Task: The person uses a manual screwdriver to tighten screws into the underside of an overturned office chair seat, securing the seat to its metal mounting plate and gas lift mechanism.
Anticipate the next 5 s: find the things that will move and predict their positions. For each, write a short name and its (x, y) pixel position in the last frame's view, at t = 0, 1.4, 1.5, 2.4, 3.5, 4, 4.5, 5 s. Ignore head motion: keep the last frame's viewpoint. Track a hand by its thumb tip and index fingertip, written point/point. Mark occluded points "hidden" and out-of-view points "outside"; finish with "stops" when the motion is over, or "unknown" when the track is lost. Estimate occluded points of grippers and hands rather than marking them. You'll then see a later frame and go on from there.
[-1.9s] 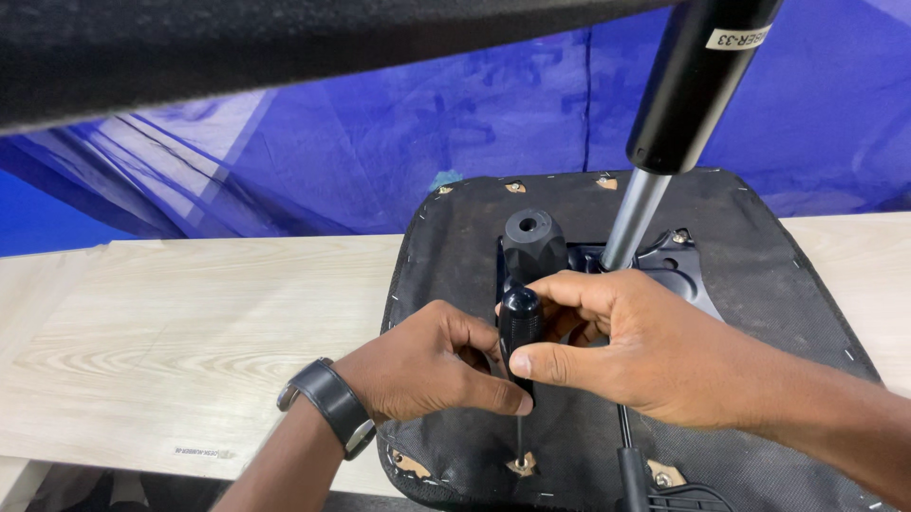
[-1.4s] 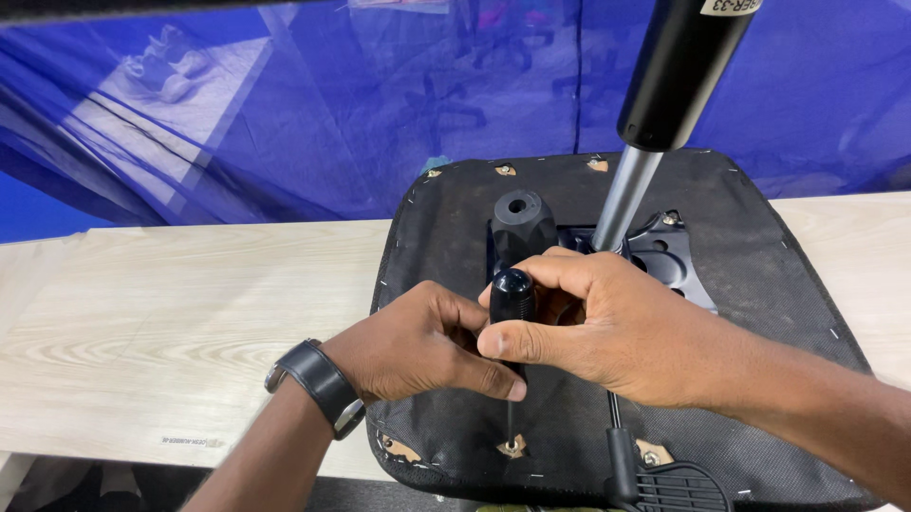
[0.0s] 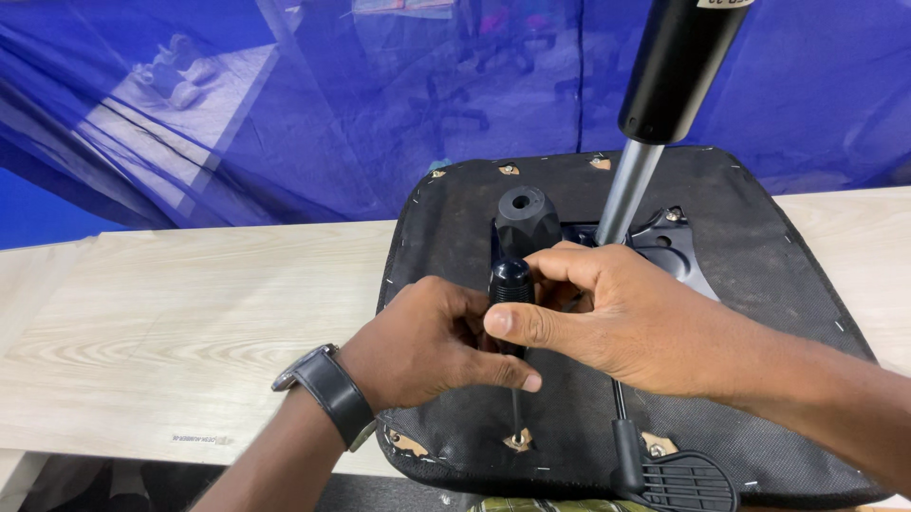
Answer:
black-handled screwdriver: (512, 330) (514, 333) (513, 334) (525, 335) (541, 353) (536, 351) (542, 346) (549, 348)
left hand: (524, 385)/(493, 366) (518, 386)/(527, 364) (521, 383)/(519, 369) (522, 393)/(522, 371) (516, 451)/(515, 442) (520, 454)/(511, 445) (522, 455)/(504, 440) (519, 454)/(516, 437)
right hand: (496, 321)/(518, 333) (509, 317)/(491, 292) (515, 320)/(483, 282) (528, 329)/(510, 298) (508, 373)/(536, 339) (523, 349)/(514, 322) (540, 344)/(518, 310) (559, 353)/(537, 311)

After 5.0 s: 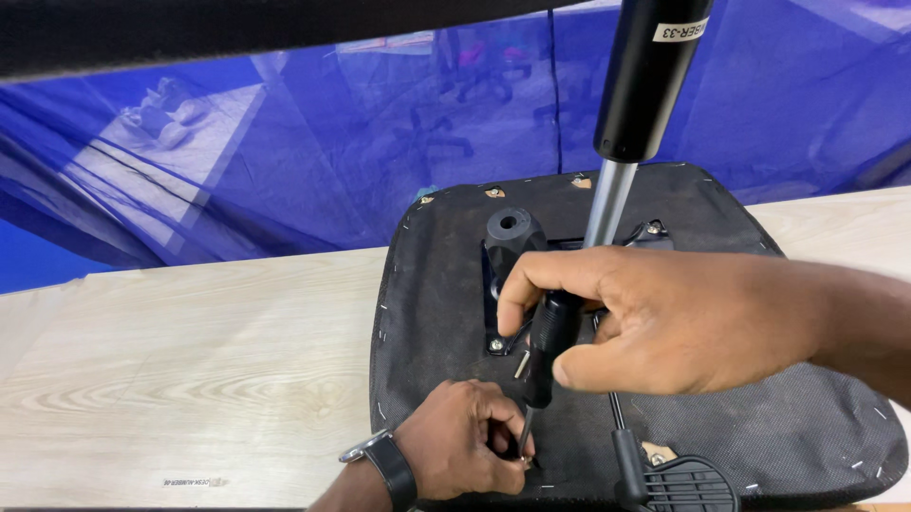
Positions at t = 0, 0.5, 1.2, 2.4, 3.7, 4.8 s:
right hand: (552, 374)/(529, 333) (536, 385)/(511, 354) (526, 342)/(514, 320) (515, 361)/(504, 329) (555, 367)/(559, 352) (550, 364)/(539, 333)

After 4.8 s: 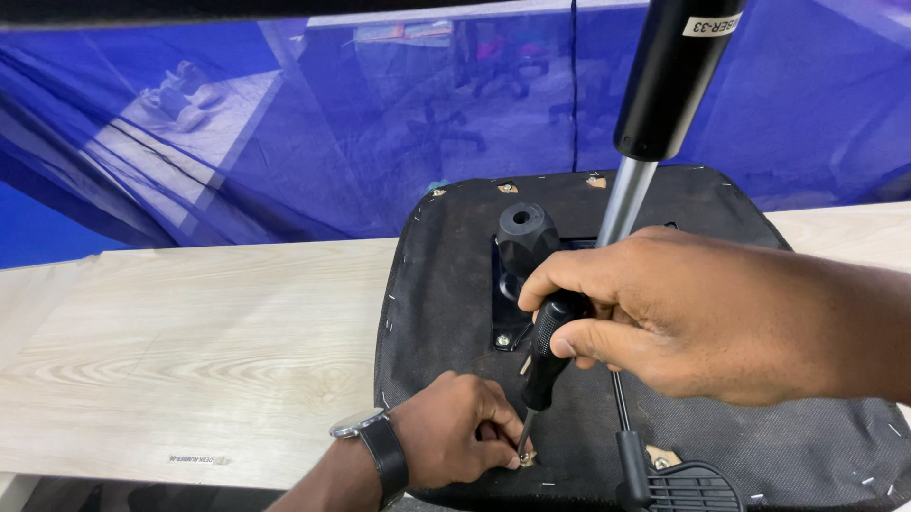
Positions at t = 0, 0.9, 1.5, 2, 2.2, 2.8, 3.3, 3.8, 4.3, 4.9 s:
left hand: (517, 460)/(522, 455) (522, 467)/(518, 460) (517, 463)/(505, 453) (513, 470)/(502, 454) (513, 469)/(500, 455) (516, 464)/(503, 456) stops
right hand: (556, 357)/(546, 326) (547, 375)/(541, 338) (543, 377)/(563, 352) (583, 386)/(563, 377) (535, 382)/(550, 365) (556, 371)/(542, 363) (573, 377)/(563, 355) (554, 375)/(570, 361) (529, 352)/(588, 339) (546, 373)/(569, 361)

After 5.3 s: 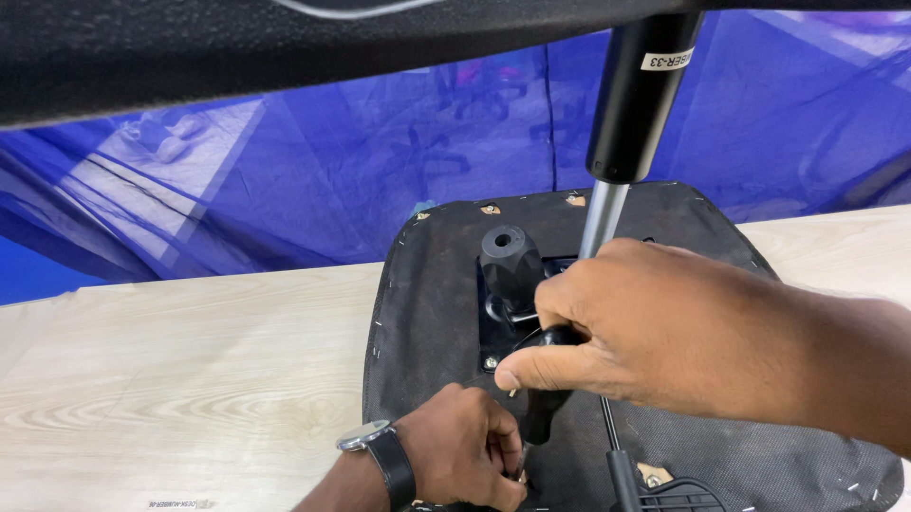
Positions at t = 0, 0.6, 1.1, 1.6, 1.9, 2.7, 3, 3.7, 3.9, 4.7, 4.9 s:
left hand: (511, 494)/(498, 480) (516, 493)/(497, 481) (515, 492)/(499, 475) (517, 488)/(498, 479) (511, 490)/(493, 480) (513, 491)/(498, 480) (515, 491)/(499, 473) (508, 489)/(507, 474) (514, 483)/(519, 479) (513, 489)/(500, 481) (518, 488)/(505, 477)
right hand: (524, 380)/(618, 371) (526, 390)/(601, 385) (533, 382)/(607, 370) (539, 379)/(609, 371) (539, 396)/(536, 377) (555, 391)/(543, 362) (533, 368)/(576, 354) (549, 366)/(586, 352) (556, 360)/(579, 345) (534, 369)/(608, 360) (513, 388)/(522, 373)

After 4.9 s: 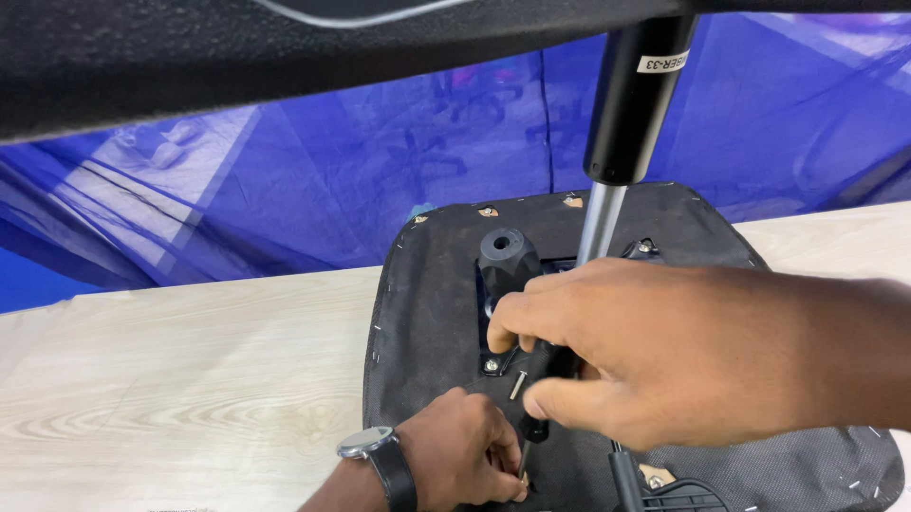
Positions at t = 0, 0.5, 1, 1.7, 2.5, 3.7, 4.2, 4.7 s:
black-handled screwdriver: (542, 397) (525, 397) (544, 401) (534, 412) (535, 417) (536, 390) (542, 400) (529, 395)
left hand: (523, 493)/(509, 482) (516, 490)/(490, 480) (522, 490)/(511, 480) (517, 495)/(498, 485) (521, 491)/(507, 482) stops
right hand: (517, 394)/(526, 378) (531, 380)/(574, 375) (544, 393)/(540, 382) (548, 403)/(577, 380) (553, 422)/(544, 407) (545, 385)/(555, 354) (561, 388)/(548, 367) (522, 364)/(575, 357)

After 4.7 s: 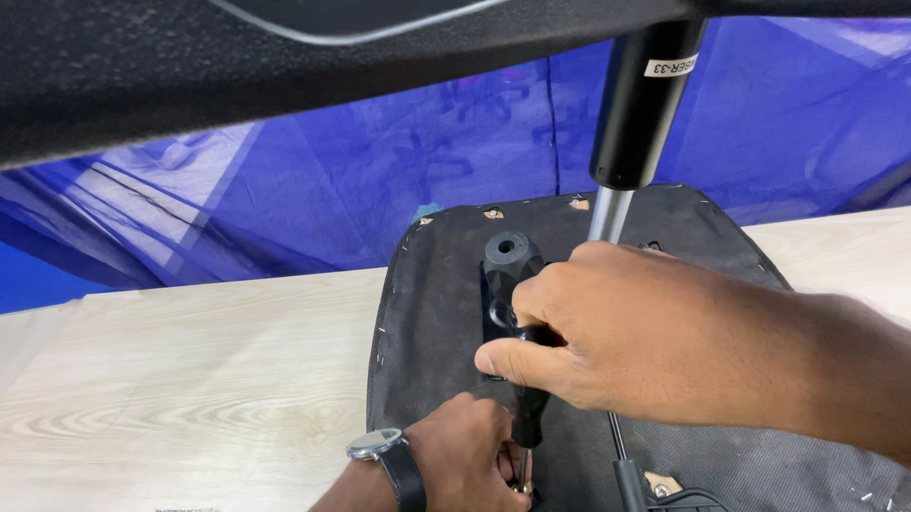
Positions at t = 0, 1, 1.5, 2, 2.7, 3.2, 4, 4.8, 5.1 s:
black-handled screwdriver: (531, 402) (527, 413) (538, 396) (531, 397) (531, 398) (528, 404) (534, 415) (524, 425) (532, 412)
left hand: (521, 494)/(509, 486) (524, 499)/(508, 479) (519, 499)/(518, 490) (519, 497)/(524, 490) (532, 499)/(518, 489) (519, 496)/(518, 489) (521, 498)/(501, 496) (520, 484)/(509, 468) (523, 497)/(509, 489)
right hand: (524, 373)/(578, 365) (535, 393)/(575, 386) (526, 375)/(557, 365) (501, 381)/(526, 363) (518, 387)/(527, 374) (528, 393)/(546, 387) (490, 388)/(610, 409) (496, 401)/(589, 389) (515, 400)/(508, 395)

